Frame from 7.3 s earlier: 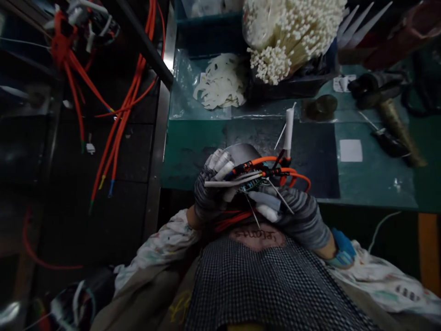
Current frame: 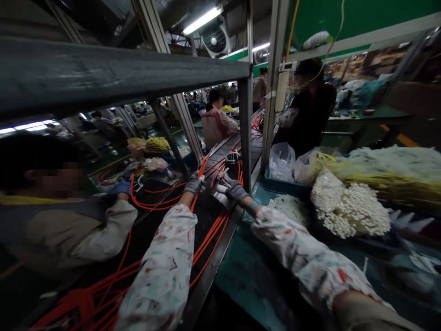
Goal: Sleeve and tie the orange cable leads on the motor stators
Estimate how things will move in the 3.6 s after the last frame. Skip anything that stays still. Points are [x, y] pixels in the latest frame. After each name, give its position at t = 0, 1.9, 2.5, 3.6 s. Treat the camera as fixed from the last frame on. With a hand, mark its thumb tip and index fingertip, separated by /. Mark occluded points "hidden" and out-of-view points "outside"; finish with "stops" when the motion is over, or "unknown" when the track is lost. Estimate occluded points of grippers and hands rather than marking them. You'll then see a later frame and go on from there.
motor stator with orange leads: [222, 188] [309, 288] [317, 292] [298, 276]
left hand: [206, 172]/[205, 174] [228, 330]/[238, 293] [297, 295]/[294, 252] [277, 278]/[281, 278]

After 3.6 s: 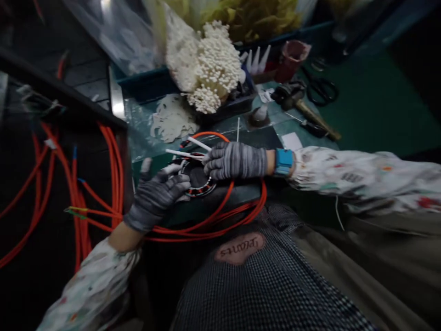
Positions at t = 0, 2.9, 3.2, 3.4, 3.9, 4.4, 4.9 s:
motor stator with orange leads: [196, 177] [197, 176] [197, 176] [197, 176] [201, 175] [195, 175] [203, 190]
curved green circuit board with cable: hidden hidden [227, 137] [234, 123] [230, 139] hidden hidden
left hand: [187, 190]/[190, 186] [154, 119]/[150, 129] [147, 124]/[144, 133] unknown

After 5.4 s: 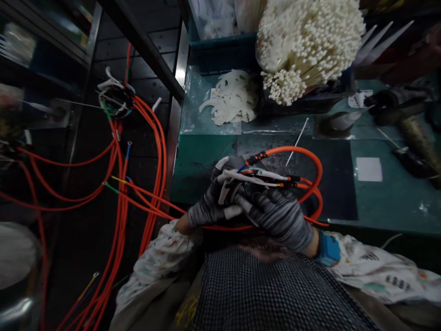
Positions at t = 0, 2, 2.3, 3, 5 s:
motor stator with orange leads: [238, 184] [260, 177] [243, 165] [238, 164] [236, 166]
curved green circuit board with cable: hidden [265, 198] [251, 189] [249, 179] [249, 179]
left hand: [242, 209]/[234, 171] [264, 198]/[267, 165] [247, 190]/[229, 137] [249, 189]/[243, 181] [250, 188]/[244, 184]
right hand: [251, 202]/[238, 196] [275, 190]/[259, 178] [250, 177]/[249, 180] [267, 188]/[253, 186] [291, 217]/[269, 226]

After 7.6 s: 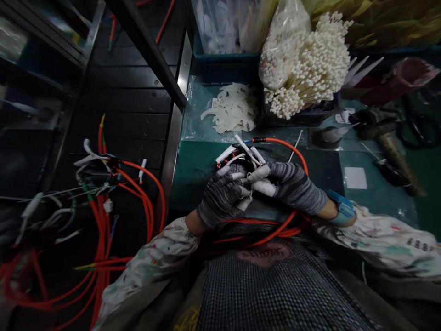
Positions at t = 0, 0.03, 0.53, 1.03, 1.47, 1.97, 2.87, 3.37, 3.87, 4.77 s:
curved green circuit board with cable: hidden hidden [247, 187] [247, 190] [245, 191] [248, 192] [252, 187] [252, 187] [256, 177] [254, 179]
white zip tie: hidden hidden hidden hidden hidden hidden [255, 209] [252, 213] [244, 207] [242, 210]
left hand: [249, 195]/[247, 193] [248, 195]/[247, 193] [249, 197]/[247, 195] [248, 195]/[247, 192] [226, 191]/[230, 192] [231, 199]/[229, 190] [247, 201]/[239, 196] [244, 202]/[239, 195] [243, 201]/[240, 196] [241, 201]/[241, 197]
right hand: [251, 185]/[247, 183] [251, 185]/[247, 183] [257, 201]/[249, 203] [248, 158]/[244, 159] [240, 165]/[232, 160] [262, 92]/[263, 78] [294, 222]/[273, 239] [269, 235]/[251, 227] [243, 191]/[235, 185] [245, 211]/[238, 211]

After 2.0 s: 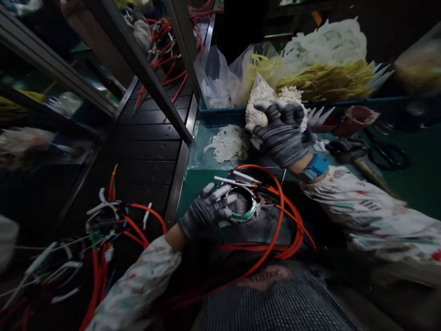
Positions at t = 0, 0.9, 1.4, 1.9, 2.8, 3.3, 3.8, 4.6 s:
motor stator with orange leads: [238, 201] [238, 203] [239, 202] [238, 203] [237, 200] [239, 199] [239, 199] [242, 219]
small glue bottle with nozzle: [311, 161] [311, 161] [311, 161] [311, 161] [311, 161] hidden hidden [265, 244]
curved green circuit board with cable: [247, 214] [250, 208] [250, 209] [252, 200] [250, 201] [249, 206] [248, 208] [251, 230]
white zip tie: hidden [252, 228] [250, 233] [244, 228] [242, 231] [240, 233] [238, 228] [253, 261]
left hand: [232, 221]/[229, 213] [246, 223]/[238, 218] [244, 224]/[239, 217] [242, 223]/[240, 219] [241, 223]/[240, 219] [232, 229]/[226, 211] [237, 186]/[238, 178] [238, 233]/[240, 213]
right hand: [249, 133]/[249, 125] [286, 238]/[270, 257] [267, 253]/[251, 248] [242, 213]/[234, 207] [244, 232]/[238, 232] [289, 171]/[285, 169] unknown

